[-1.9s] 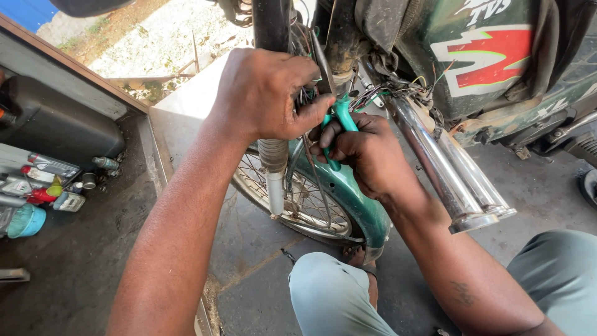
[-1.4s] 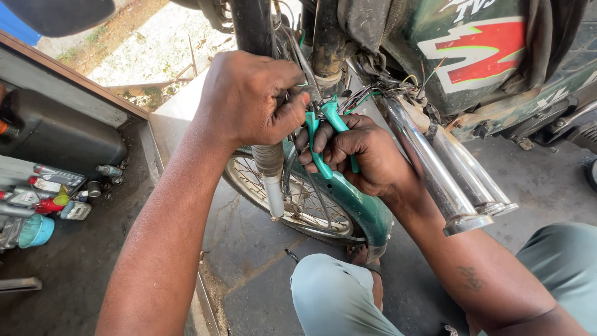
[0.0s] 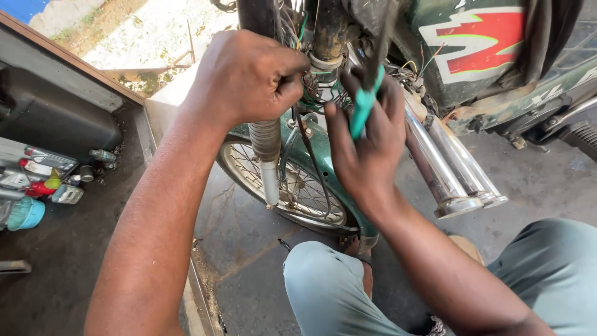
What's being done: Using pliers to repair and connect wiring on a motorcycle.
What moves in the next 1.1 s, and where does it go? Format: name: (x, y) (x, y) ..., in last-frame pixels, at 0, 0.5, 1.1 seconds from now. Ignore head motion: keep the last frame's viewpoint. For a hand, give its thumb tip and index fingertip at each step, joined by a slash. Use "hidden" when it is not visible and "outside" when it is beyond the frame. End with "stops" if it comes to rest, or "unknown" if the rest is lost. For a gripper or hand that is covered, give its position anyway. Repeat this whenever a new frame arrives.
teal-handled pliers: (368, 89) (321, 41) (336, 68)
right hand: (329, 113)/(339, 90) (314, 73)/(323, 71) (328, 107)/(331, 101)

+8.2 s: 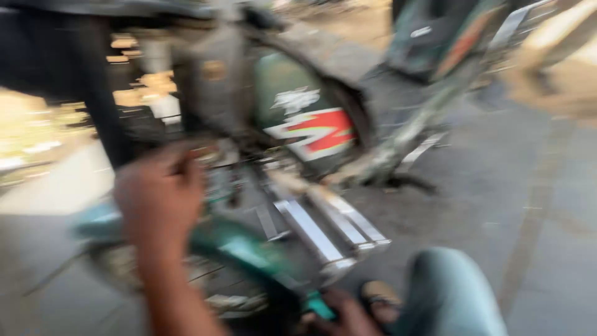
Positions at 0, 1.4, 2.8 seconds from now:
teal-handled pliers: (316, 302) (330, 276) (310, 295)
left hand: (195, 152)/(191, 146) (265, 247)/(256, 256) (134, 257)/(115, 243)
right hand: (312, 324)/(315, 310) (327, 279)/(328, 281) outside/(288, 328)

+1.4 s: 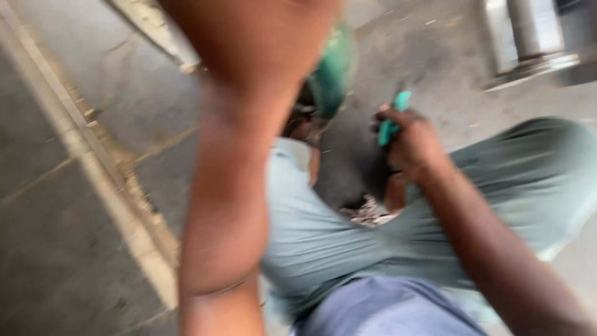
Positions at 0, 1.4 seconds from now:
teal-handled pliers: (399, 105) (362, 118)
patterned cloth rag: (369, 212) (290, 156)
right hand: (386, 106)/(383, 109) (325, 154)/(321, 142)

